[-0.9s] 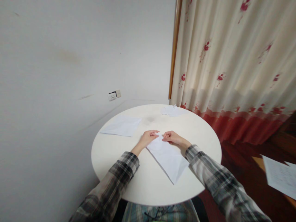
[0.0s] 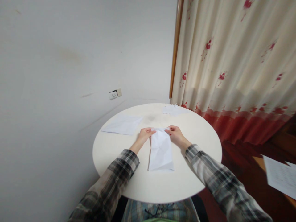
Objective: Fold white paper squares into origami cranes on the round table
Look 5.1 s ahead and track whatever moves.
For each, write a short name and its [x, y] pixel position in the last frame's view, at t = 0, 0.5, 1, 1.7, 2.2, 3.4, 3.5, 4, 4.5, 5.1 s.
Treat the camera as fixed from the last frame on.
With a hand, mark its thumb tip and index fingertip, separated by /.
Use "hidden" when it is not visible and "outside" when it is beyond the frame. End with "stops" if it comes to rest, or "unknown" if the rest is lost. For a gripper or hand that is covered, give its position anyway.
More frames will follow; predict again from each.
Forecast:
folded white paper sheet: [161, 149] [161, 148] [161, 149] [161, 148] [162, 146] [159, 133] [159, 133] [159, 134] [160, 135] [157, 128]
left hand: [158, 132]/[157, 131] [158, 133]/[157, 130] [156, 130]/[156, 132] [155, 130]/[154, 131] [159, 133]/[159, 132] [155, 130]/[155, 131] [155, 129]/[154, 130] [156, 131]/[156, 132] [157, 131]/[156, 133] [152, 126]/[152, 128]

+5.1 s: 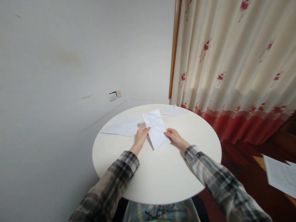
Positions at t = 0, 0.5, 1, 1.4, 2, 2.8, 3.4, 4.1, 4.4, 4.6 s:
folded white paper sheet: [156, 129] [156, 128] [158, 133] [159, 132] [158, 131] [155, 127] [156, 133] [161, 137] stops
left hand: [152, 127]/[152, 129] [152, 127]/[151, 129] [154, 130]/[154, 130] [157, 133]/[157, 131] [156, 132]/[155, 130] [154, 130]/[153, 130] [145, 128]/[143, 126] [152, 136]/[156, 126] [161, 141]/[162, 135] [161, 141]/[161, 134]
right hand: [164, 134]/[166, 135] [165, 131]/[165, 132] [164, 132]/[166, 135] [165, 131]/[168, 133] [164, 132]/[167, 133] [166, 131]/[168, 130] [167, 136]/[169, 135] [170, 134]/[170, 130] [168, 133]/[169, 128] [167, 133]/[169, 125]

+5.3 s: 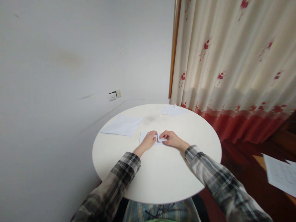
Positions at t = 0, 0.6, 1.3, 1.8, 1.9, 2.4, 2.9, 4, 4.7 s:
left hand: [154, 138]/[158, 135] [156, 137]/[159, 135] [159, 139]/[159, 134] [159, 139]/[160, 134] [159, 139]/[161, 134] [159, 138]/[161, 134] [159, 139]/[162, 134] [159, 139]/[160, 134] [164, 146]/[162, 135]
right hand: [164, 142]/[160, 139] [162, 145]/[161, 143] [159, 145]/[160, 143] [159, 143]/[160, 143] [160, 142]/[160, 143] [161, 140]/[160, 140] [162, 139]/[162, 137] [174, 143]/[173, 138] [164, 132]/[165, 130]

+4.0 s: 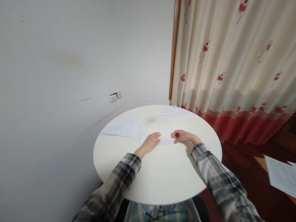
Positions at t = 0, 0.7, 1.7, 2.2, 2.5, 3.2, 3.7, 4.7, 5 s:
folded white paper sheet: [161, 140] [160, 139] [158, 135] [159, 133] [162, 136] [166, 140] [166, 141] [165, 138] [163, 136]
left hand: [160, 140]/[161, 135] [165, 147]/[162, 136] [157, 133]/[160, 132] [160, 135]/[162, 134] [162, 139]/[165, 138] [155, 130]/[157, 131] [158, 134]/[158, 135] [160, 141]/[164, 138] [159, 140]/[162, 136]
right hand: [175, 144]/[174, 139] [165, 133]/[165, 131] [166, 134]/[165, 135] [167, 133]/[168, 134] [168, 131]/[169, 132] [169, 132]/[171, 132] [168, 130]/[168, 130] [167, 137]/[171, 128] [167, 137]/[166, 127]

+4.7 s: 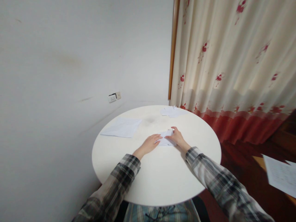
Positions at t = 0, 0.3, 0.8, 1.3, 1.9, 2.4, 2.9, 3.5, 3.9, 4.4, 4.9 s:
left hand: [160, 141]/[163, 138] [158, 140]/[161, 136] [154, 138]/[158, 136] [157, 139]/[157, 133] [158, 140]/[158, 135] [159, 141]/[159, 135] [160, 141]/[159, 134] [159, 142]/[160, 136] [154, 139]/[158, 134] [154, 138]/[158, 136] [161, 144]/[158, 136]
right hand: [166, 137]/[170, 128] [167, 138]/[165, 127] [167, 142]/[162, 141] [162, 144]/[160, 144] [163, 143]/[162, 144] [161, 143]/[162, 143] [161, 144]/[161, 142] [163, 140]/[159, 139] [164, 142]/[160, 140] [166, 147]/[162, 142] [164, 142]/[162, 137]

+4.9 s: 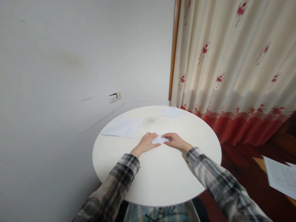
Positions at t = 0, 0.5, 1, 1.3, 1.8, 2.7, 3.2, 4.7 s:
left hand: [161, 144]/[159, 136] [160, 141]/[158, 136] [160, 144]/[158, 136] [160, 144]/[158, 136] [159, 141]/[158, 136] [156, 140]/[158, 135] [153, 138]/[156, 132] [155, 137]/[159, 132]
right hand: [164, 143]/[162, 138] [163, 142]/[162, 138] [164, 141]/[162, 138] [164, 141]/[162, 138] [165, 141]/[162, 138] [163, 137]/[160, 138] [164, 136]/[164, 126] [166, 138]/[163, 132]

